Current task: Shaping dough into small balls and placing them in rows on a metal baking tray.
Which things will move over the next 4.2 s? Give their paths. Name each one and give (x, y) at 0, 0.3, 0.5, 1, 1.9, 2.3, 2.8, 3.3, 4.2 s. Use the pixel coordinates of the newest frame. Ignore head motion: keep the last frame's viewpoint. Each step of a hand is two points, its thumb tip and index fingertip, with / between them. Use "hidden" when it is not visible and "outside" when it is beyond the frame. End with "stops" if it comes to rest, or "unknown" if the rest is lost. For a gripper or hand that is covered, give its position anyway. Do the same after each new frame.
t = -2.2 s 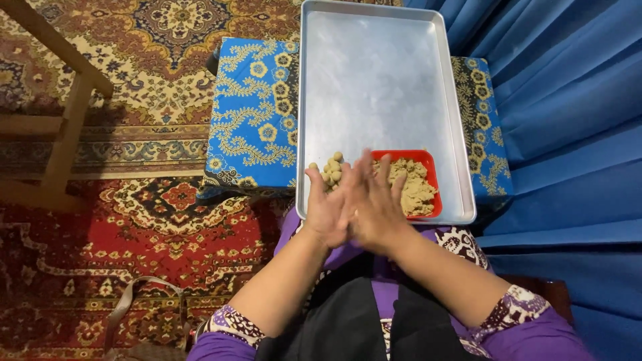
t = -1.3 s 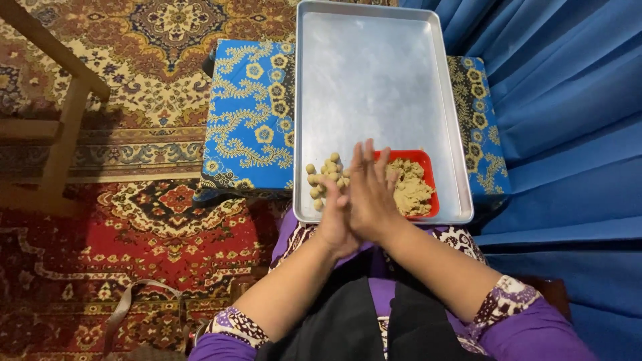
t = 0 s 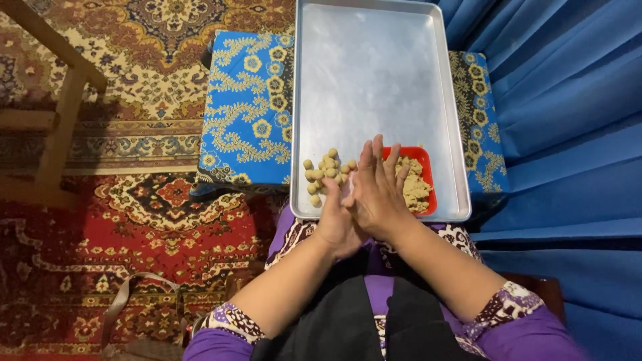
left hand: (314, 170)/(369, 167) (306, 167)/(360, 163) (309, 166)/(370, 161) (309, 163)/(359, 161) (318, 163)/(321, 162) (334, 167)/(334, 166) (333, 168)/(335, 167) (330, 167)/(335, 167) (322, 170)/(346, 168)
right hand: (336, 200)/(363, 143) (328, 243)/(335, 174) (332, 197)/(348, 140) (328, 181)/(337, 136) (353, 174)/(349, 160) (379, 188)/(378, 169) (375, 179)/(373, 173) (381, 181)/(376, 173) (335, 195)/(330, 190)

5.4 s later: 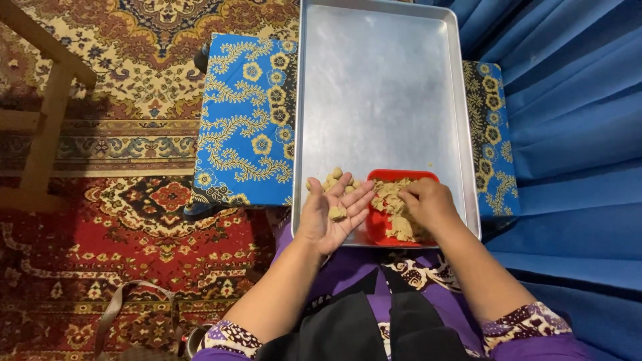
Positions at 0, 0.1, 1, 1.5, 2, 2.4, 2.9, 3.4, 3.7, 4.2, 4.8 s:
left hand: (306, 177)/(348, 173) (301, 176)/(349, 172) (310, 179)/(349, 170) (323, 194)/(356, 178) (317, 212)/(337, 168) (316, 213)/(345, 171) (312, 203)/(366, 184) (310, 208)/(369, 201) (319, 253)/(331, 207) (309, 206)/(356, 196) (312, 205)/(379, 197)
right hand: (403, 198)/(402, 194) (395, 196)/(395, 190) (326, 215)/(339, 157) (318, 202)/(344, 151) (322, 242)/(335, 174) (317, 247)/(344, 178) (321, 272)/(344, 198) (329, 248)/(348, 191) (342, 219)/(358, 170) (319, 283)/(333, 214) (343, 218)/(367, 171)

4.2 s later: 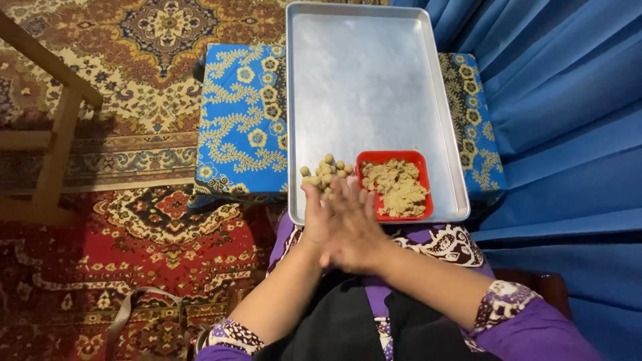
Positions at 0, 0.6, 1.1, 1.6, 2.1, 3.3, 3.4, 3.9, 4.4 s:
left hand: (303, 189)/(345, 178) (305, 179)/(365, 174) (301, 183)/(357, 180) (300, 181)/(354, 174) (306, 201)/(350, 181) (309, 181)/(356, 168) (321, 180)/(353, 163) (320, 184)/(348, 163) (295, 176)/(350, 161)
right hand: (316, 256)/(325, 190) (335, 198)/(353, 152) (350, 205)/(357, 148) (319, 238)/(320, 166) (319, 218)/(331, 162) (329, 208)/(344, 157) (321, 215)/(332, 165) (316, 254)/(316, 197) (331, 221)/(333, 174)

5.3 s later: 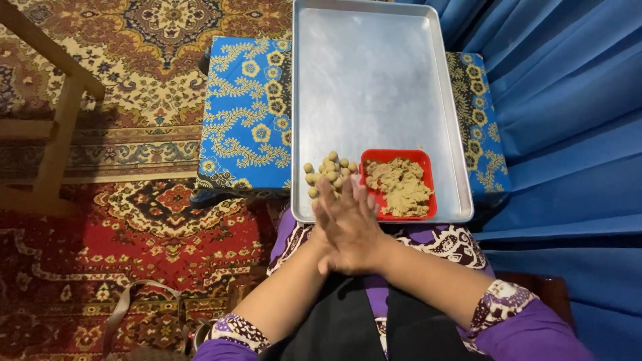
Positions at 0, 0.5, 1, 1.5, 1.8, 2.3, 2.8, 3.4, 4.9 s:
left hand: (308, 184)/(354, 179) (306, 232)/(324, 180) (301, 179)/(352, 174) (300, 176)/(356, 169) (307, 177)/(344, 167) (311, 202)/(334, 180) (302, 173)/(342, 165) (322, 177)/(346, 184) (329, 183)/(340, 187)
right hand: (317, 271)/(315, 197) (320, 236)/(329, 173) (320, 246)/(325, 183) (333, 213)/(355, 154) (325, 235)/(322, 181) (320, 242)/(327, 179) (320, 237)/(324, 180) (358, 195)/(356, 187) (365, 207)/(362, 198)

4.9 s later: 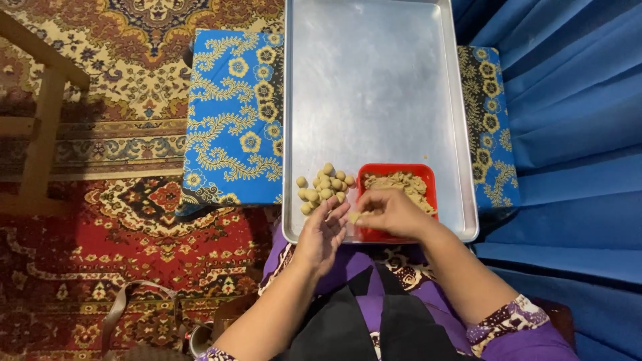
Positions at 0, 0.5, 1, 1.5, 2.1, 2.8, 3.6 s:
small tan dough piece: (354, 217) (344, 221) (334, 226) hidden hidden hidden hidden
left hand: (321, 199)/(334, 196) (322, 197)/(348, 197) (318, 194)/(344, 191) (292, 198)/(346, 194) (275, 201)/(328, 177) (284, 199)/(343, 195) (307, 225)/(337, 189)
right hand: (360, 224)/(357, 213) (330, 240)/(327, 236) (365, 218)/(361, 204) (319, 233)/(314, 187) (296, 284)/(302, 205) (297, 254)/(309, 199) (307, 278)/(327, 201)

